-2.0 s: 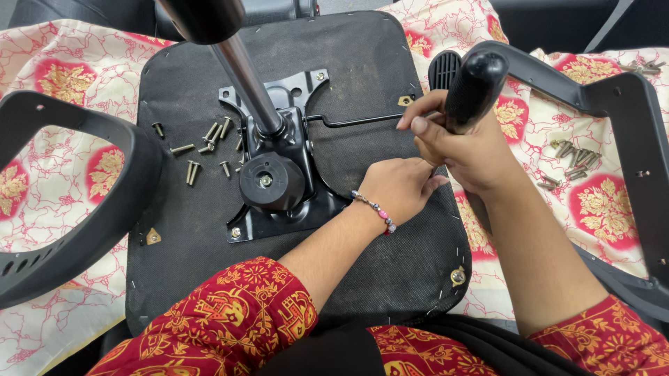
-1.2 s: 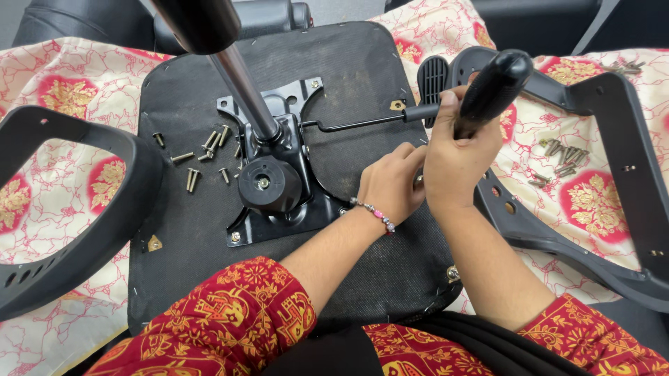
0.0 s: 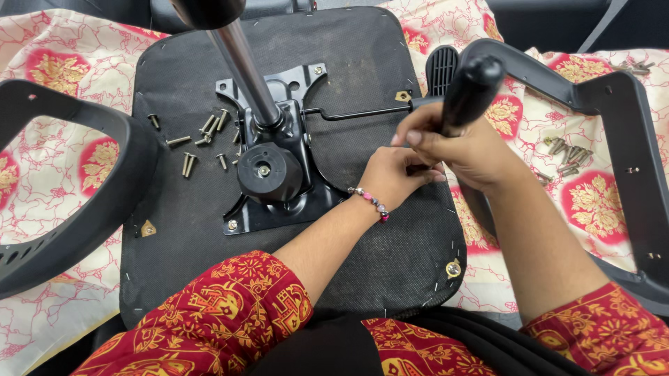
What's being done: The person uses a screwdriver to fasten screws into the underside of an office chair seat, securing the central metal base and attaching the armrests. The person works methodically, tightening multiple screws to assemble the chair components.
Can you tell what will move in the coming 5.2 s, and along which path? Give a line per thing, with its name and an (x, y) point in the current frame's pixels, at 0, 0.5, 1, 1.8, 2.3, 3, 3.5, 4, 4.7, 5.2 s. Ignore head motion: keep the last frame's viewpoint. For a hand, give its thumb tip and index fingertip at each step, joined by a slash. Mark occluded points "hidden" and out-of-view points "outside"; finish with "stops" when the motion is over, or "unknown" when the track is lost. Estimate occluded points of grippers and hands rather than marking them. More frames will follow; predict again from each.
black-handled screwdriver: (464, 107) (491, 106) (482, 101) (443, 105) (469, 117) (608, 191) (619, 233) (551, 234) (532, 198) (480, 122)
left hand: (442, 176)/(438, 167) (440, 174)/(436, 161) (441, 170)/(436, 163) (434, 174)/(434, 163) (432, 175)/(433, 161) (440, 185)/(417, 176) (436, 188)/(414, 177) (433, 189)/(416, 174) (439, 188)/(422, 174) (442, 165)/(428, 167)
right hand: (410, 142)/(404, 142) (446, 95)/(439, 98) (435, 141)/(410, 120) (397, 125)/(400, 127) (423, 103)/(423, 112) (575, 148)/(546, 155) (573, 193)/(570, 197) (508, 202)/(523, 207) (485, 178)/(506, 197) (426, 132)/(426, 119)

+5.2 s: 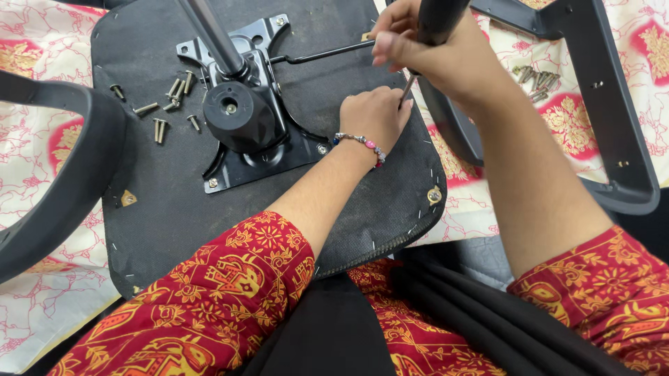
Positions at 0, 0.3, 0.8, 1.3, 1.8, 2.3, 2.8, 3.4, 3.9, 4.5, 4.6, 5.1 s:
black-handled screwdriver: (434, 29) (432, 19) outside outside outside outside outside outside outside outside outside outside
left hand: (409, 102)/(397, 108) (408, 100)/(398, 108) (416, 102)/(400, 101) (421, 95)/(415, 115) (432, 93)/(424, 106) (426, 84)/(416, 111) (429, 80)/(411, 114) (420, 75)/(408, 99) (424, 75)/(413, 110) (421, 81)/(409, 110) (422, 80)/(408, 111) (417, 72)/(411, 102)
right hand: (383, 48)/(382, 37) (404, 79)/outside (422, 9)/(419, 28) outside/(386, 6) outside outside outside/(441, 13) outside outside outside/(419, 12) outside/(411, 5) outside

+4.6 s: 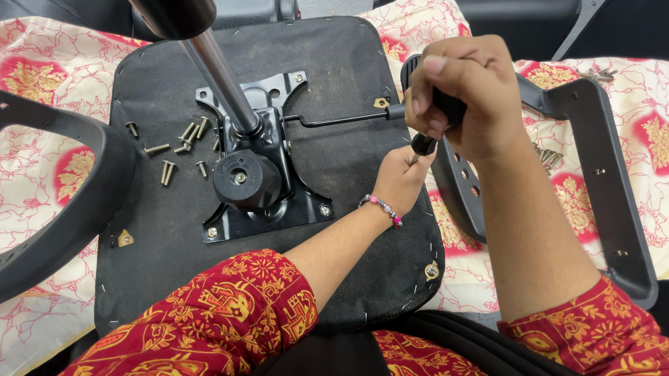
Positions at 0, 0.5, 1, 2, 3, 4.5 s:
black-handled screwdriver: (445, 108) (438, 110) (452, 109) (461, 109) (452, 110) (459, 106)
left hand: (435, 149)/(419, 175) (431, 143)/(422, 168) (432, 149)/(424, 166) (443, 144)/(422, 170) (437, 145)/(430, 164) (438, 145)/(426, 172)
right hand: (437, 66)/(434, 109) (440, 40)/(421, 82) (476, 74)/(445, 120) (497, 58)/(431, 107) (463, 76)/(426, 112) (518, 24)/(429, 106)

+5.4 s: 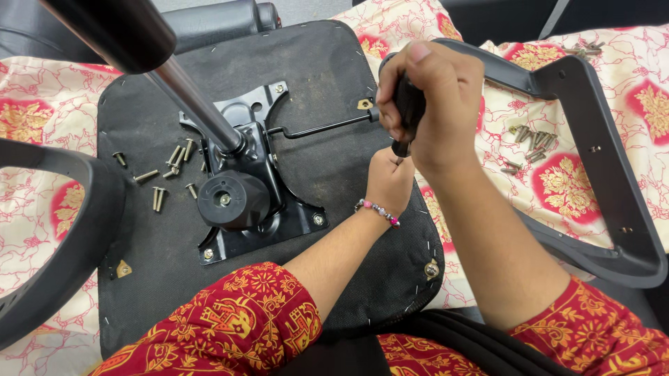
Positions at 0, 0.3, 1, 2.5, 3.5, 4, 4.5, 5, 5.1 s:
black-handled screwdriver: (410, 110) (398, 110) (411, 121) (414, 116) (397, 113) (414, 123) (418, 114) (374, 108) (364, 113)
left hand: (414, 152)/(412, 172) (415, 152)/(415, 162) (416, 151)/(412, 169) (414, 149)/(415, 169) (421, 158)/(422, 163) (424, 144)/(408, 172) (422, 147)/(416, 166) (423, 159)/(417, 130) (429, 162)/(418, 123)
right hand: (420, 49)/(389, 97) (421, 46)/(386, 87) (419, 98)/(407, 145) (425, 73)/(381, 125) (422, 58)/(383, 106) (425, 88)/(384, 114) (415, 79)/(414, 133) (339, 74)/(336, 113) (328, 85)/(327, 116)

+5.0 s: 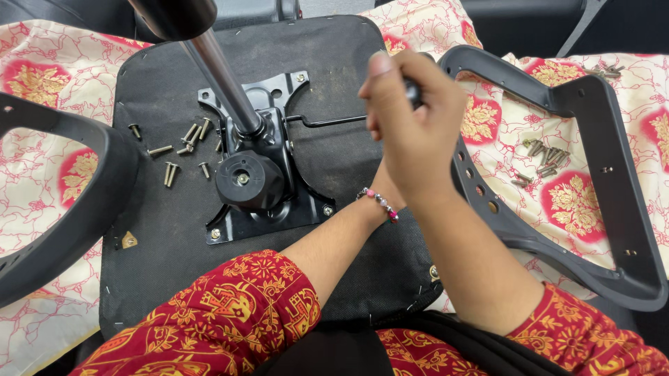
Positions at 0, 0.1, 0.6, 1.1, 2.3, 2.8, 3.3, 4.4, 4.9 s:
black-handled screwdriver: (409, 98) (398, 102) (434, 114) (448, 103) (445, 102) (427, 107) (429, 103) (421, 108) (421, 109)
left hand: (441, 160)/(438, 130) (447, 163)/(439, 124) (442, 143)/(424, 172) (444, 152)/(420, 181) (442, 138)/(427, 164) (437, 148)/(423, 172) (439, 151)/(440, 154) (430, 146)/(423, 168) (431, 134)/(422, 169)
right hand: (381, 60)/(369, 101) (368, 70)/(359, 103) (448, 76)/(390, 97) (463, 59)/(435, 122) (481, 38)/(425, 77) (425, 52)/(405, 108) (462, 35)/(421, 79) (421, 54)/(398, 103) (465, 40)/(394, 90)

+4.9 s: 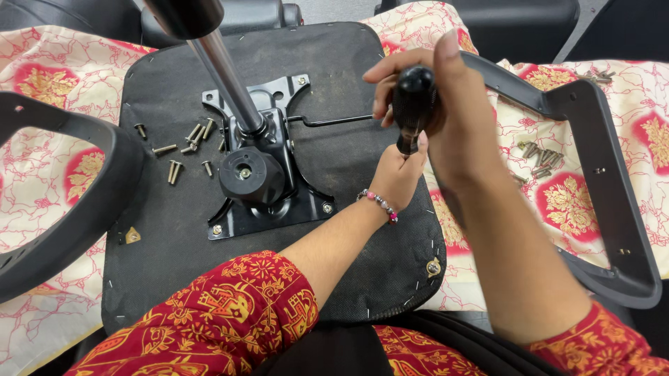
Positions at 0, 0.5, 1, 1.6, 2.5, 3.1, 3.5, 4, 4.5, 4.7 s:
black-handled screwdriver: (412, 109) (441, 103) (428, 107) (430, 105) (449, 101) (436, 111) (441, 105) (458, 104) (441, 99) (437, 108)
left hand: (426, 136)/(418, 170) (439, 149)/(418, 176) (432, 143)/(414, 174) (438, 146)/(423, 171) (440, 146)/(419, 176) (426, 157)/(425, 172) (434, 148)/(416, 179) (440, 151)/(431, 169) (429, 152)/(418, 171) (437, 156)/(435, 162)
right hand: (450, 43)/(386, 91) (454, 50)/(430, 117) (442, 61)/(404, 92) (426, 45)/(419, 97) (463, 59)/(439, 121) (469, 60)/(425, 103) (501, 45)/(416, 93) (475, 72)/(462, 122) (479, 50)/(439, 84) (473, 64)/(433, 95)

